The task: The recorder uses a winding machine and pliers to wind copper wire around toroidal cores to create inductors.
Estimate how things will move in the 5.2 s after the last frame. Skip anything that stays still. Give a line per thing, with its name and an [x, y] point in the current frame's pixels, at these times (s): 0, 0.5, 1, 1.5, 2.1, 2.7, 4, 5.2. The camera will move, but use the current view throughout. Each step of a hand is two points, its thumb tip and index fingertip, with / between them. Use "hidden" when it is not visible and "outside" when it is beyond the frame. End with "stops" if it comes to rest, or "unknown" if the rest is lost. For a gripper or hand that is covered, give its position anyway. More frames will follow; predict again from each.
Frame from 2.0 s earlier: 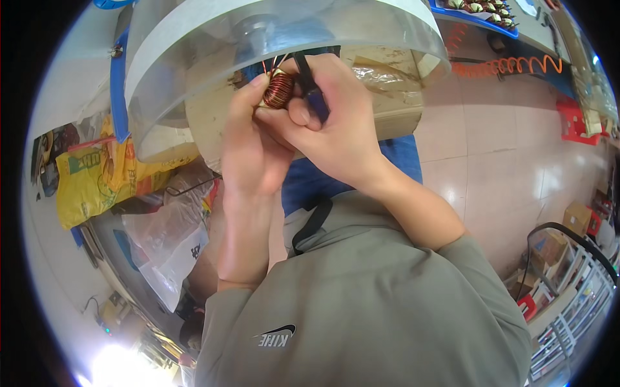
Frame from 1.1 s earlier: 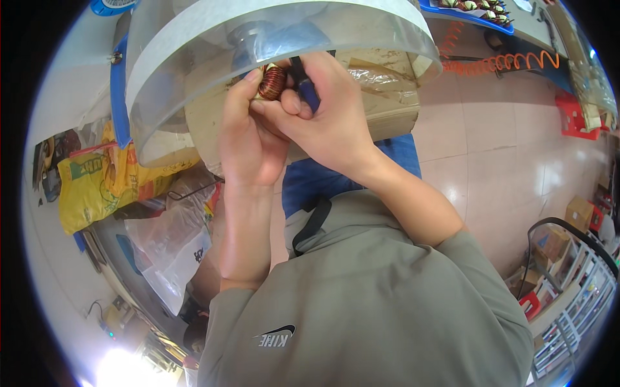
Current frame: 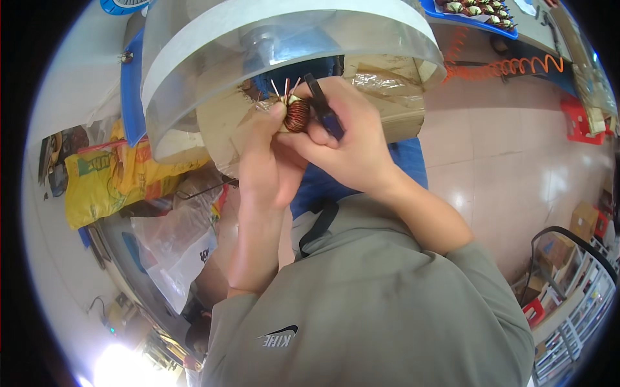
copper-wound toroidal inductor: [295, 114] [281, 100] [280, 98] [280, 91] [279, 85] [281, 88] [306, 201] [120, 66]
blue-handled pliers: [323, 104] [313, 90] [312, 93] [313, 89] [314, 85] [314, 87] [352, 148] [410, 147]
left hand: [270, 102]/[307, 104] [265, 94]/[300, 93] [256, 95]/[294, 95] [255, 87]/[292, 87] [261, 81]/[298, 75] [257, 84]/[295, 84] [312, 188]/[317, 170] [132, 57]/[128, 61]
right hand: [290, 137]/[302, 96] [287, 126]/[290, 81] [279, 123]/[292, 79] [280, 116]/[291, 73] [281, 109]/[295, 68] [282, 113]/[293, 64] [327, 174]/[313, 150] [409, 158]/[393, 147]

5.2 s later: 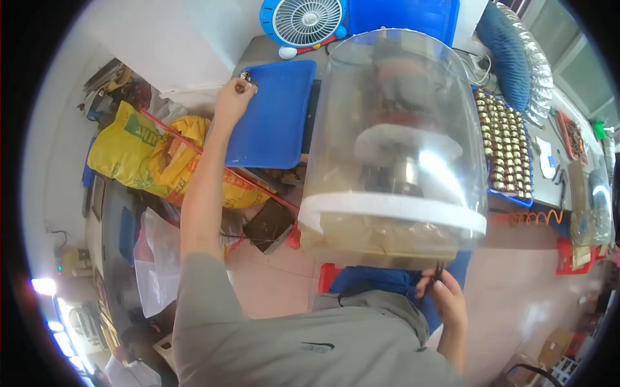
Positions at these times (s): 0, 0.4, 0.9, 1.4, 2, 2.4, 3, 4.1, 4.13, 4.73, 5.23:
copper-wound toroidal inductor: hidden hidden hidden hidden [498, 149] [473, 276] [431, 285] [403, 296] [402, 297] [394, 302] [393, 301]
blue-handled pliers: [438, 277] [475, 249] [514, 214] [478, 143] [514, 146] [508, 278] [472, 292] [434, 288] [433, 289] [420, 304] [419, 303]
left hand: [255, 85]/[248, 85] [257, 74]/[249, 71] [241, 107]/[224, 92] [263, 270]/[265, 265] [384, 308]/[388, 305] [426, 256]/[442, 292] [433, 290]/[441, 273] [411, 300]/[421, 274] [409, 301]/[419, 278] [403, 301]/[407, 297] [402, 298]/[407, 296]
right hand: [436, 284]/[426, 274] [470, 285]/[458, 278] [507, 212]/[513, 205] [485, 149]/[485, 143] [507, 148]/[509, 141] [485, 281]/[485, 277] [485, 290]/[472, 264] [430, 295]/[427, 280] [429, 297]/[427, 282] [412, 308]/[423, 296] [412, 303]/[425, 295]

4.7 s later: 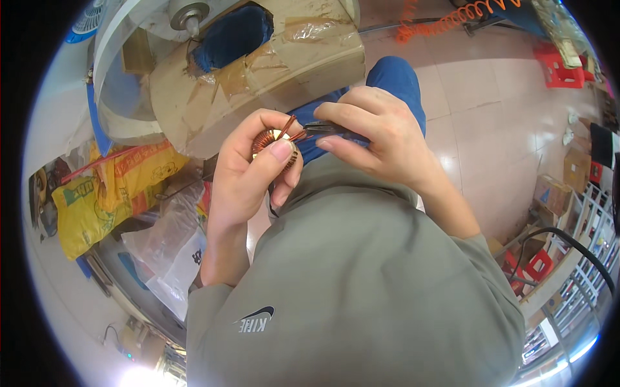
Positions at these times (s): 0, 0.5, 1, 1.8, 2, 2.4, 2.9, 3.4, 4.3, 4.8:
copper-wound toroidal inductor: [274, 148] [276, 147] [280, 137] [286, 150] [279, 144] [284, 153] [284, 150] [280, 167] [280, 180] [282, 182]
blue-handled pliers: [331, 131] [333, 130] [338, 128] [337, 142] [332, 135] [344, 136] [339, 134] [347, 133] [336, 159] [336, 164]
left hand: [285, 139]/[296, 130] [286, 135]/[299, 128] [296, 131]/[303, 123] [301, 143]/[310, 135] [296, 140]/[303, 128] [311, 164]/[299, 129] [304, 152]/[287, 120] [308, 188]/[294, 149] [305, 196]/[300, 168] [305, 196]/[300, 171]
right hand: [323, 143]/[328, 116] [325, 136]/[332, 114] [335, 141]/[340, 122] [326, 149]/[340, 135] [322, 145]/[334, 129] [332, 148]/[332, 124] [338, 149]/[347, 129] [340, 145]/[341, 131] [335, 174]/[339, 159] [336, 179]/[341, 165]

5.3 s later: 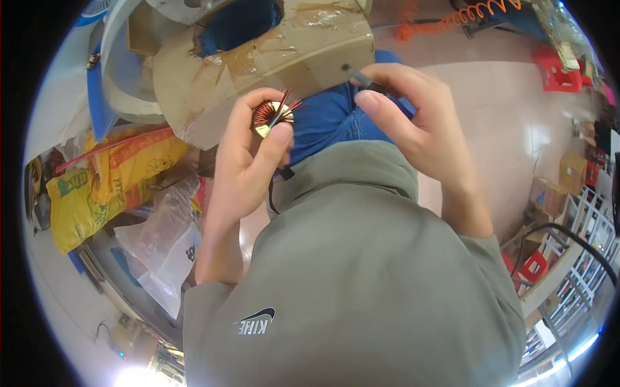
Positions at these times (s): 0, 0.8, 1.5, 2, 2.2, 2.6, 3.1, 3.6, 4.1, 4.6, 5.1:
copper-wound toroidal inductor: [273, 119] [251, 68] [225, 44] [226, 42] [224, 41] [223, 31] [223, 33] [222, 39] [228, 52] [226, 42] [221, 34]
blue-handled pliers: [371, 85] [285, 58] [259, 35] [259, 35] [258, 32] [255, 25] [255, 27] [255, 30] [259, 38] [259, 29] [254, 23]
left hand: [290, 126]/[280, 95] [250, 66]/[269, 54] [220, 39]/[241, 29] [218, 36]/[238, 26] [215, 35]/[237, 28] [219, 28]/[235, 21] [220, 31]/[237, 26] [215, 35]/[234, 28] [219, 46]/[243, 35] [220, 37]/[241, 29] [219, 32]/[237, 24]
right hand: [354, 102]/[362, 85] [259, 89]/[256, 47] [230, 63]/[232, 30] [231, 64]/[234, 29] [230, 60]/[234, 26] [227, 49]/[237, 28] [227, 50]/[237, 28] [227, 55]/[230, 28] [236, 66]/[234, 31] [235, 61]/[232, 29] [231, 54]/[232, 27]

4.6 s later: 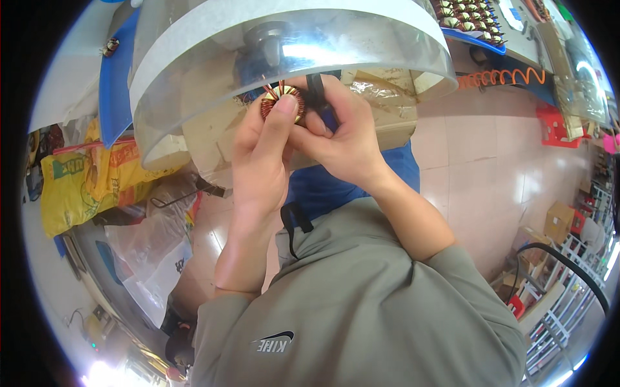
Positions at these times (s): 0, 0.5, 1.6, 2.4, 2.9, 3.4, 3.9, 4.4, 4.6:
copper-wound toroidal inductor: [283, 104] [277, 89] [279, 91] [276, 90] [277, 94] [293, 111] [292, 103] [287, 98] [286, 91]
blue-handled pliers: [320, 99] [315, 88] [318, 87] [312, 88] [317, 91] [328, 109] [321, 103] [317, 99] [317, 91]
left hand: [281, 100]/[302, 93] [277, 90]/[296, 82] [280, 85]/[297, 84] [280, 82]/[295, 84] [281, 89]/[300, 90] [273, 105]/[308, 106] [266, 92]/[308, 100] [263, 88]/[305, 105] [263, 83]/[304, 92]
right hand: [289, 129]/[290, 88] [285, 118]/[289, 84] [281, 115]/[287, 81] [281, 108]/[286, 78] [280, 114]/[286, 80] [288, 133]/[302, 89] [285, 126]/[296, 84] [279, 123]/[290, 80] [278, 116]/[289, 79]

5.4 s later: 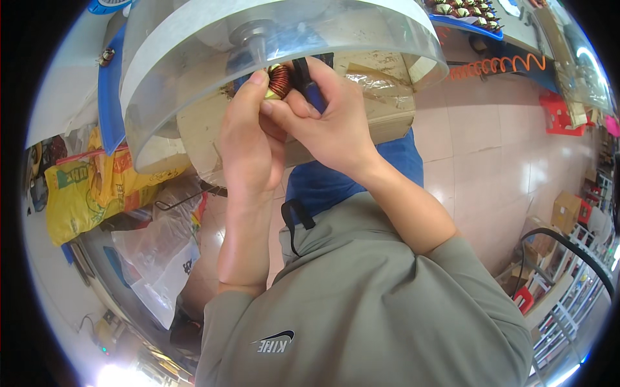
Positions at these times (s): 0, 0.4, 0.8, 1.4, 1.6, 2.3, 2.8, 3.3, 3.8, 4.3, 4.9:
copper-wound toroidal inductor: [276, 82] [275, 86] [279, 101] [278, 102] [276, 102] [277, 85] [279, 82] [278, 85] [284, 137] [307, 194] [299, 150]
blue-handled pliers: [306, 82] [306, 85] [310, 94] [304, 94] [300, 93] [308, 76] [309, 76] [310, 78] [316, 121] [355, 142] [337, 143]
left hand: [252, 77]/[289, 81] [253, 82]/[290, 95] [265, 98]/[292, 93] [252, 98]/[296, 94] [252, 94]/[293, 92] [254, 79]/[298, 74] [256, 73]/[294, 74] [258, 79]/[295, 75] [276, 127]/[299, 113] [328, 195]/[327, 180] [282, 141]/[318, 130]
right hand: [266, 109]/[279, 70] [268, 113]/[280, 77] [277, 125]/[283, 80] [273, 131]/[280, 88] [268, 133]/[278, 86] [272, 114]/[281, 72] [272, 110]/[281, 76] [275, 113]/[279, 79] [293, 162]/[288, 99] [329, 180]/[306, 144] [301, 181]/[305, 126]

